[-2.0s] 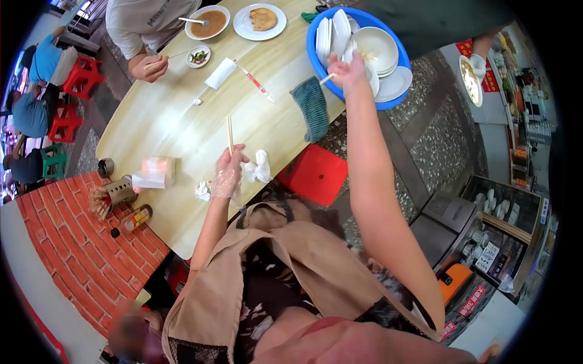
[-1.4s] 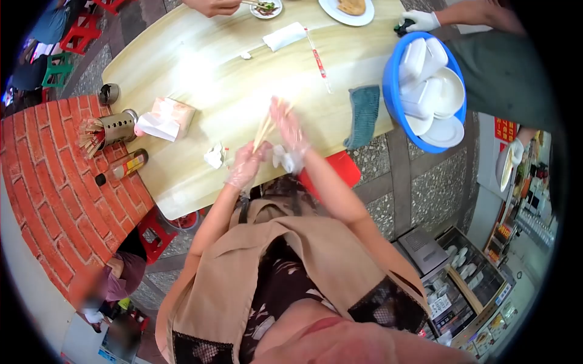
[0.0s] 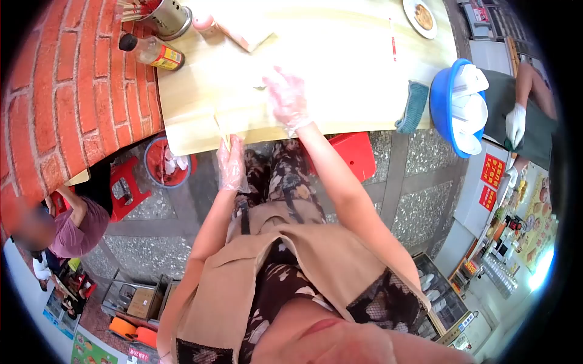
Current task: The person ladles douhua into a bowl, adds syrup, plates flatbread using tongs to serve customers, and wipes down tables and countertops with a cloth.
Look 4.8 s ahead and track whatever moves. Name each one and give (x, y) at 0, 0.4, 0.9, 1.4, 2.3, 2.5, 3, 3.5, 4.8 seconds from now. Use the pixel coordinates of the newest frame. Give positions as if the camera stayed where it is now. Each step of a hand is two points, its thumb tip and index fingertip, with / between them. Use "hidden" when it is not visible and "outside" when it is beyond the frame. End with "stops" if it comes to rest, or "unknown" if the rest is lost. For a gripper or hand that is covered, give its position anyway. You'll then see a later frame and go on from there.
pair of wooden chopsticks: (223, 133) (231, 134) (248, 147) (187, 187) hidden hidden hidden hidden hidden
green cleaning cloth: (414, 106) (414, 106) (414, 106) (414, 106) (414, 106) (418, 102) (365, 78) (243, 45) (315, 63)
pink tissue pack: (246, 30) (246, 30) (246, 30) (246, 30) (246, 30) (246, 30) (246, 30) (232, 9) (201, 75)
large crumpled white tissue: (279, 96) (320, 75) (345, 66) (214, 176) hidden hidden hidden hidden hidden
left hand: (236, 138)/(239, 140) (247, 141)/(250, 148) (262, 142)/(267, 143) (206, 180)/(212, 176) (238, 190)/(233, 182) (287, 193)/(287, 184) (282, 42)/(287, 16) (254, 29)/(255, 21) (212, 98)/(214, 95)
right hand: (277, 89)/(274, 77) (315, 71)/(315, 70) (336, 66)/(335, 66) (208, 196)/(206, 181) (415, 115)/(431, 105) (410, 102)/(420, 92) (367, 89)/(371, 75) (247, 53)/(240, 40) (325, 77)/(322, 66)

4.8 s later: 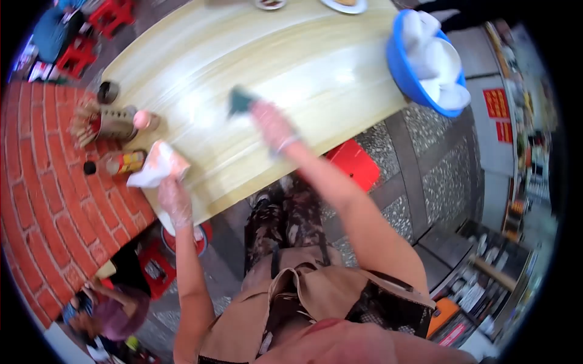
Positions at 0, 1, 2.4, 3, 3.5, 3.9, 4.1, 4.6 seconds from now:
green cleaning cloth: (251, 109) (484, 220) (463, 277) (471, 270) (474, 270) (488, 245) (477, 264) (483, 244)
clear plastic spoon: hidden hidden (477, 272) (482, 256) (486, 244) (494, 233) (495, 235) (497, 228)
left hand: (178, 181)/(177, 178) (489, 226)/(493, 215) (476, 273)/(476, 269) (476, 273)/(474, 270) (485, 247)/(483, 243) (490, 235)/(490, 236) (492, 237)/(491, 236) (496, 231)/(494, 229)
right hand: (262, 119)/(254, 110) (485, 223)/(484, 210) (464, 271)/(463, 276) (472, 261)/(470, 268) (473, 265)/(472, 268) (483, 246)/(486, 246) (473, 270)/(471, 268) (479, 243)/(479, 242)

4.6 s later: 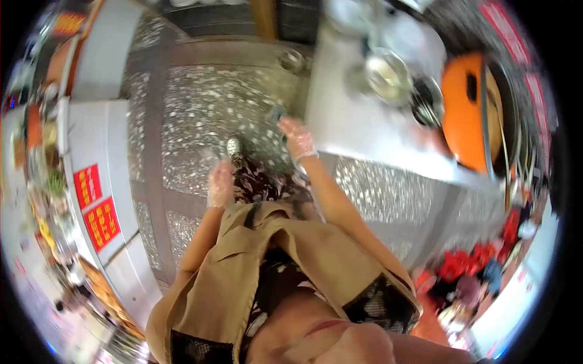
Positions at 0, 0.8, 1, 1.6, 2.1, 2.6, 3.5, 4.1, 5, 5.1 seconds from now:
green cleaning cloth: (281, 121) (114, 37) (65, 25) hidden hidden hidden hidden hidden hidden hidden
clear plastic spoon: (210, 159) (74, 67) (65, 69) hidden hidden hidden hidden hidden (38, 46) (36, 55)
left hand: (227, 165)/(233, 171) (76, 67)/(80, 71) (69, 60)/(71, 66) unknown
right hand: (293, 136)/(282, 126) (129, 30)/(130, 30) (79, 10)/(77, 16) unknown

